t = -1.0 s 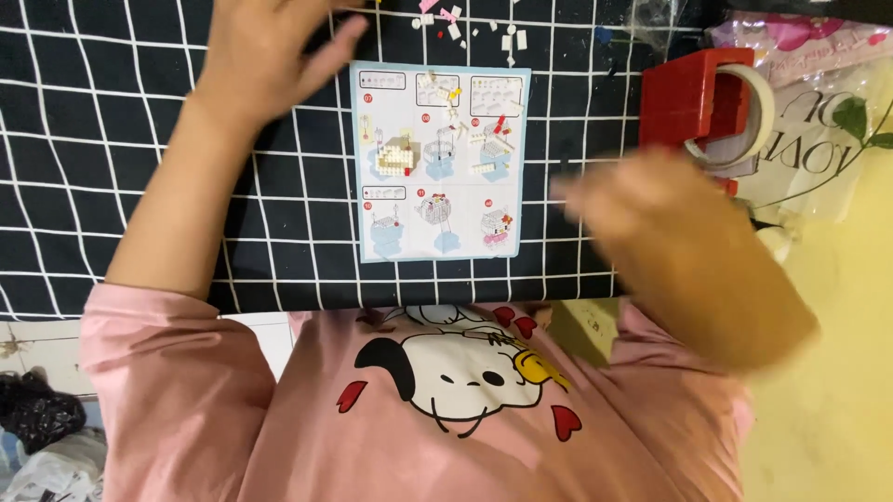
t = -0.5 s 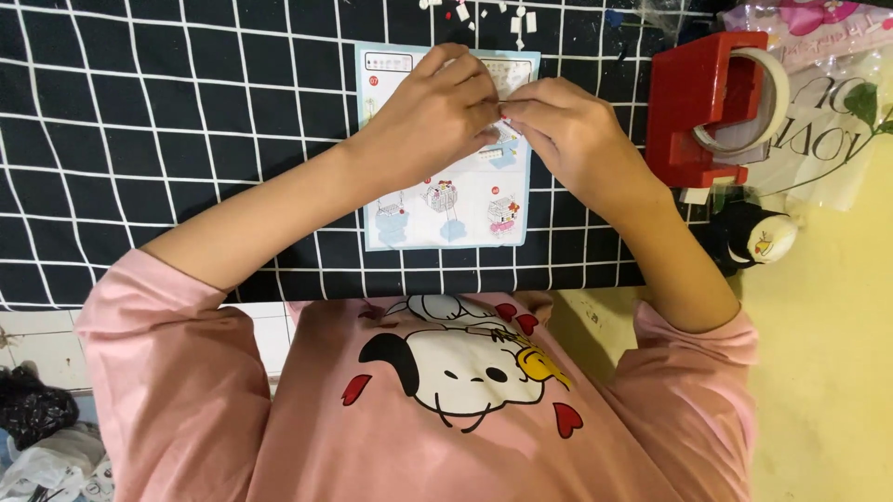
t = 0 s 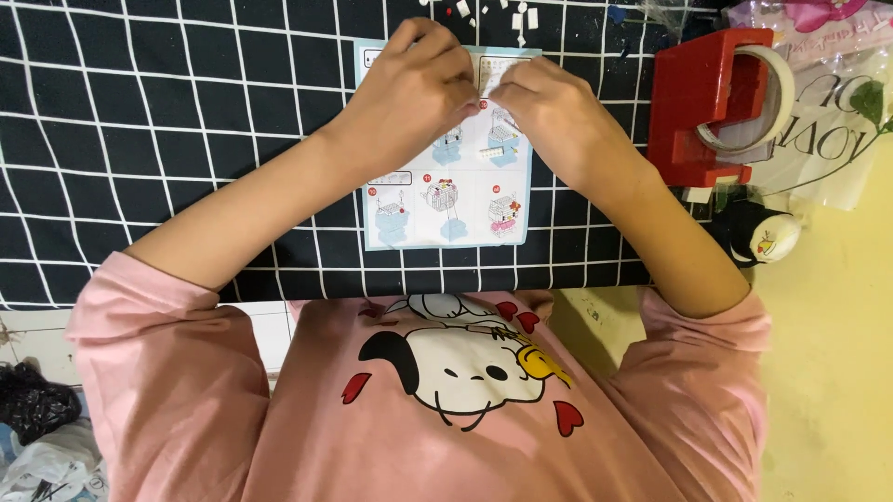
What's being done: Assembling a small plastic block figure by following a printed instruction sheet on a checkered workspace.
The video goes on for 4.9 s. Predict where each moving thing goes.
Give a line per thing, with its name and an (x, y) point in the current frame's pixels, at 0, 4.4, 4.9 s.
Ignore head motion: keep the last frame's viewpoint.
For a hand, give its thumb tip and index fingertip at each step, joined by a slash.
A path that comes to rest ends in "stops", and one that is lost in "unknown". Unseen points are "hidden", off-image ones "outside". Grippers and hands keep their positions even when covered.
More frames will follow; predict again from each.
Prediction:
right hand: (511, 108)/(493, 100) (516, 163)/(524, 155) (525, 230)/(517, 168)

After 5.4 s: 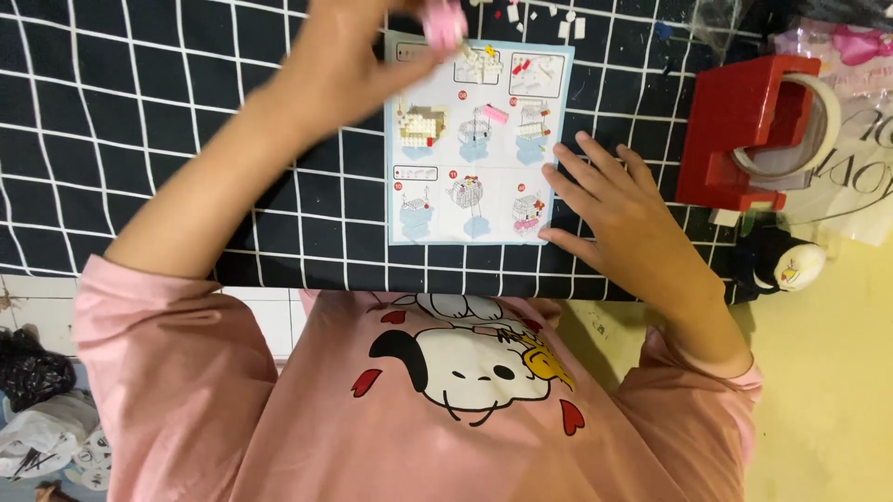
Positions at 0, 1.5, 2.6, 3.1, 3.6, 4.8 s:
pink block assembly: (444, 25) (478, 147) stops
long white brick: (530, 130) (519, 104) (551, 84) (526, 103) (542, 92) (518, 124)
left hand: (456, 72)/(461, 15) (473, 161)/(480, 131) (479, 151)/(464, 127) (482, 150)/(467, 130) (480, 152)/(467, 131) (481, 154)/(478, 123)
right hand: (544, 236)/(546, 170) (538, 100)/(543, 98) (561, 81)/(571, 80) (535, 99)/(541, 95) (548, 89)/(556, 87) (527, 121)/(532, 118)

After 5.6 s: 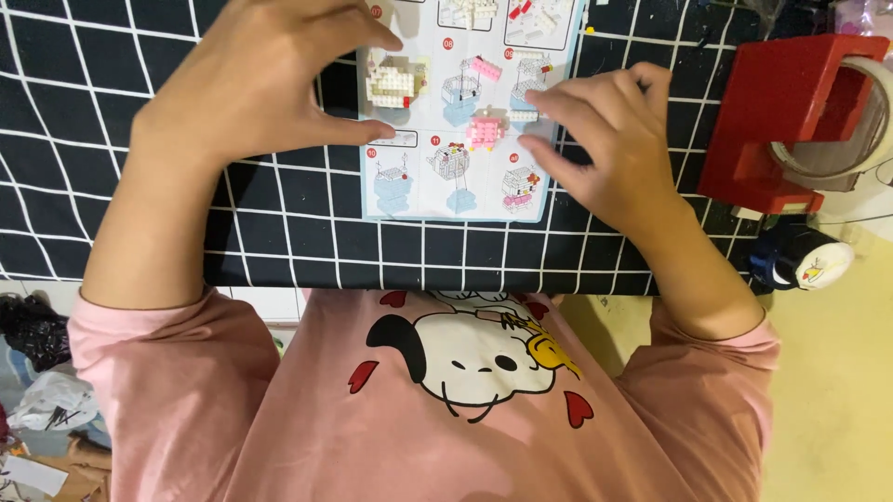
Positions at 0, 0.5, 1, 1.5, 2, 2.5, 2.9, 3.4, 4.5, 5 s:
white block assembly with red piece: (392, 86) (397, 87) (413, 106) (480, 140) (489, 140) (502, 141) (502, 141) (511, 139) (516, 133) (520, 132)
left hand: (387, 128)/(387, 42) (398, 131)/(390, 59) (415, 142)/(411, 83) (484, 170)/(473, 117) (477, 161)/(466, 119) (495, 173)/(473, 112) (477, 114)/(485, 86) (478, 98)/(472, 97) (481, 113)/(469, 111) (491, 150)/(498, 131)

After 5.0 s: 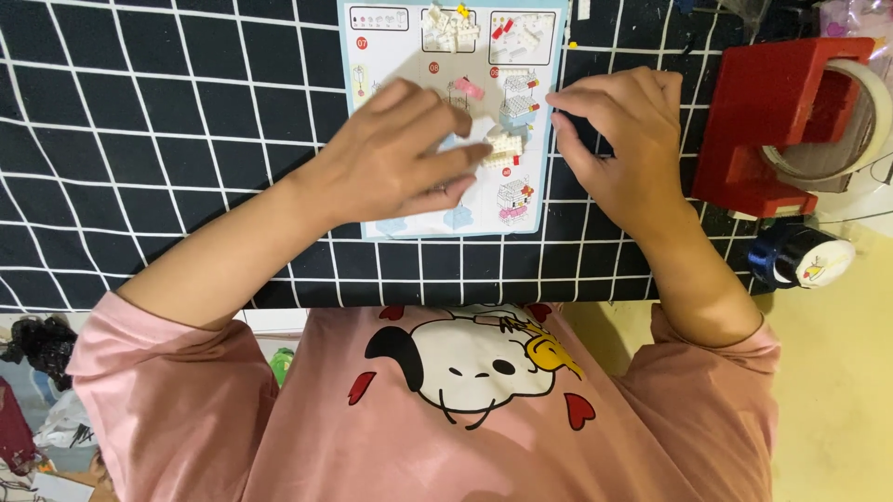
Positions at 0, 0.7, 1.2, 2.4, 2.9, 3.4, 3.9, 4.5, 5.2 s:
white block assembly with red piece: (504, 148) (506, 149) (510, 150) (498, 151) (499, 154) (498, 158) (497, 153) (497, 153) (512, 198)
left hand: (476, 167)/(480, 149) (488, 159)/(489, 162) (494, 153)/(485, 160) (463, 141)/(451, 121) (481, 166)/(466, 147) (499, 184)/(488, 140) (443, 142)/(450, 122) (443, 127)/(432, 116) (481, 197)/(484, 204)
right hand: (553, 109)/(551, 101) (561, 111)/(538, 113) (582, 38)/(583, 42) (596, 98)/(596, 112) (585, 99)/(577, 101) (588, 105)/(577, 103) (590, 107)/(578, 102) (584, 103)/(575, 103) (582, 104)/(573, 105)

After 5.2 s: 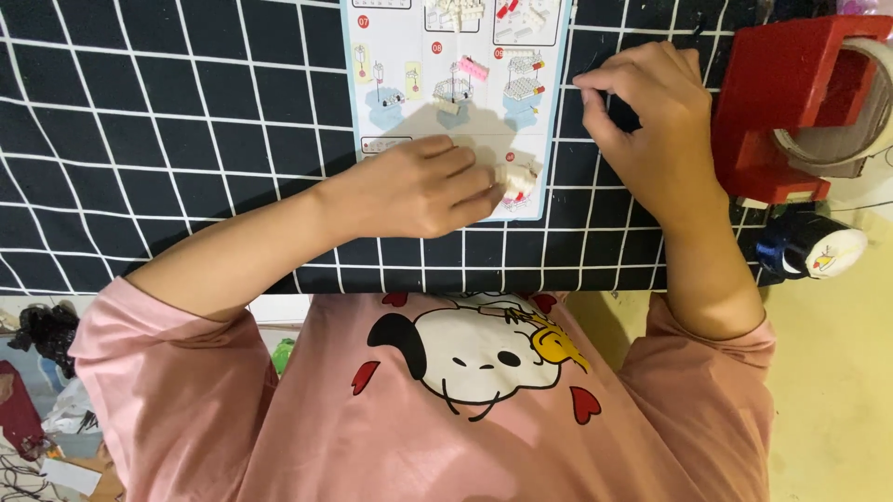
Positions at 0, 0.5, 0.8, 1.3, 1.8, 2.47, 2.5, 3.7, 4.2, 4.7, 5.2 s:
long white brick: (444, 106) (444, 106) (444, 106) (444, 106) (444, 106) (435, 117) (430, 118) (441, 86) stops
left hand: (484, 180)/(487, 187) (480, 169)/(494, 172) (481, 167)/(496, 170) (505, 196)/(485, 162) (513, 194)/(487, 175) (434, 118)/(426, 107) (432, 122)/(427, 110) unknown
right hand: (589, 84)/(581, 84) (590, 83)/(580, 80) (590, 81)/(580, 81) (584, 82)/(581, 82) (584, 82)/(580, 85) (583, 84)/(574, 87) (582, 84)/(574, 87) (558, 78)/(544, 81) (559, 72)/(536, 75) stops

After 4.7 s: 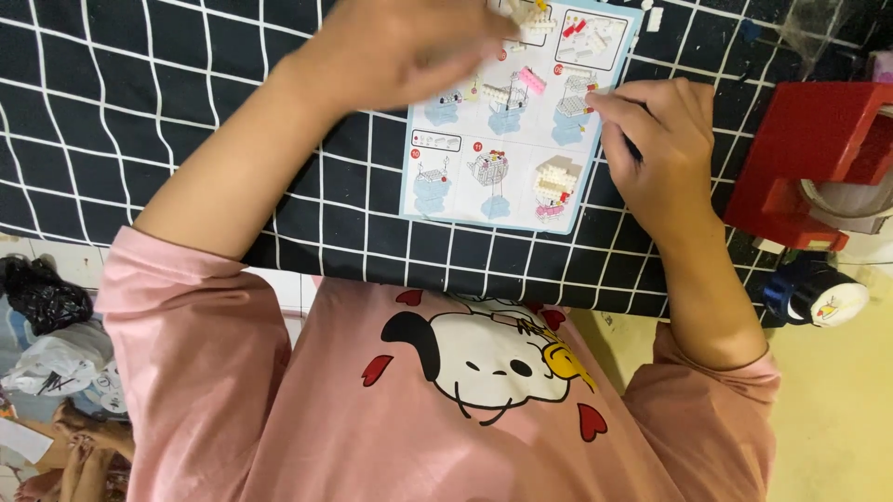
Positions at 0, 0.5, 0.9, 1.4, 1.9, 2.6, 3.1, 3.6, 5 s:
flat pink brick: (532, 79) (532, 79) hidden hidden hidden (522, 58) stops
left hand: (503, 69)/(528, 53) (520, 85)/(558, 45) (523, 104)/(547, 75) (507, 73)/(538, 62) (478, 65)/(522, 52) (493, 96)/(508, 63) (496, 92)/(502, 72) (497, 90)/(495, 75) (552, 206)/(564, 190)
right hand: (611, 99)/(591, 97) (614, 102)/(594, 98) (615, 102)/(596, 98) (616, 106)/(580, 87) (611, 104)/(580, 86) (623, 99)/(606, 81) (647, 101)/(615, 104) stops

